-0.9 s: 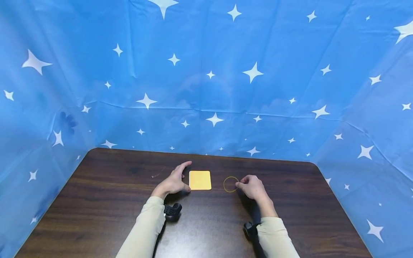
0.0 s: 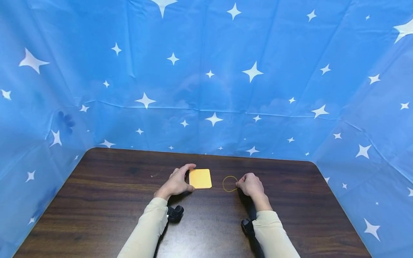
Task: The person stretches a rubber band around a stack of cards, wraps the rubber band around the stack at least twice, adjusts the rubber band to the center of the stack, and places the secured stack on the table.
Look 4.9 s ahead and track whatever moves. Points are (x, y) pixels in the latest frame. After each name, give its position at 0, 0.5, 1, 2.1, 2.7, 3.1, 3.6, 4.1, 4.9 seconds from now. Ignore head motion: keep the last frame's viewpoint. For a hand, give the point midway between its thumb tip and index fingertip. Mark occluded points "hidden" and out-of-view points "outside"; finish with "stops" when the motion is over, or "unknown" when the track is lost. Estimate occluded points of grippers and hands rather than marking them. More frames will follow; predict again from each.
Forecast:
stack of yellow square cards: (200, 178) (200, 176) (205, 171) (215, 175) (214, 172) (217, 176) (217, 172) (213, 166) (211, 163)
thin yellow rubber band: (230, 183) (230, 183) (234, 167) hidden hidden hidden (224, 165) (219, 164) (216, 164)
left hand: (191, 174) (193, 173) (195, 171) (203, 174) (202, 174) (203, 176) (206, 173) (203, 169) (200, 169)
right hand: (231, 181) (234, 180) (233, 162) (218, 163) (218, 167) (218, 163) (216, 163) (214, 167) (210, 176)

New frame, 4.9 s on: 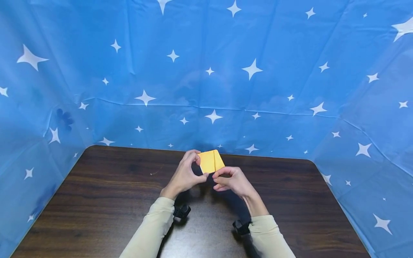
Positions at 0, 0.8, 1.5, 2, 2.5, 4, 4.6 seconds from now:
stack of yellow square cards: (210, 161) (212, 162) (211, 160) (223, 175) (220, 176) (209, 166) (209, 165)
thin yellow rubber band: (215, 162) (223, 156) (230, 163) (231, 164) (226, 165) (215, 164) (213, 168)
left hand: (199, 167) (201, 167) (201, 166) (207, 176) (212, 175) (204, 164) (205, 164)
right hand: (209, 175) (218, 153) (217, 152) (212, 167) (210, 169) (215, 170) (214, 177)

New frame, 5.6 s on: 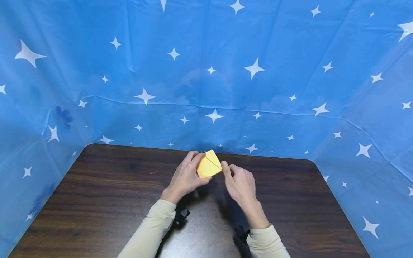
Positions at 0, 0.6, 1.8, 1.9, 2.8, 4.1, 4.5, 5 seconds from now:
stack of yellow square cards: (209, 164) (213, 176) (213, 176) (214, 175) (213, 179) (209, 174) stops
thin yellow rubber band: (214, 163) (219, 178) (219, 176) (220, 176) (217, 180) (213, 175) stops
left hand: (204, 163) (209, 173) (208, 172) (207, 170) (200, 164) (196, 161) stops
right hand: (217, 166) (217, 171) (218, 166) (218, 165) (212, 165) (210, 164) (211, 170) (207, 172)

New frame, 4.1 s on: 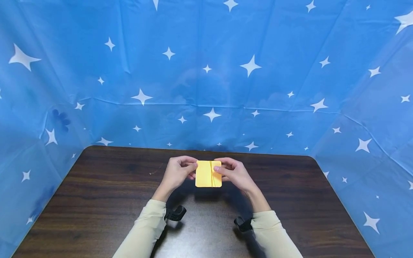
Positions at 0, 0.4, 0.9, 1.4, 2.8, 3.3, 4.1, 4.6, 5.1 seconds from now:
left hand: (195, 161) (194, 159) (195, 161) (194, 161) (193, 161) (193, 161) (196, 166) (201, 171) (201, 172)
right hand: (209, 163) (210, 169) (206, 171) (206, 171) (203, 170) (205, 170) (207, 174) stops

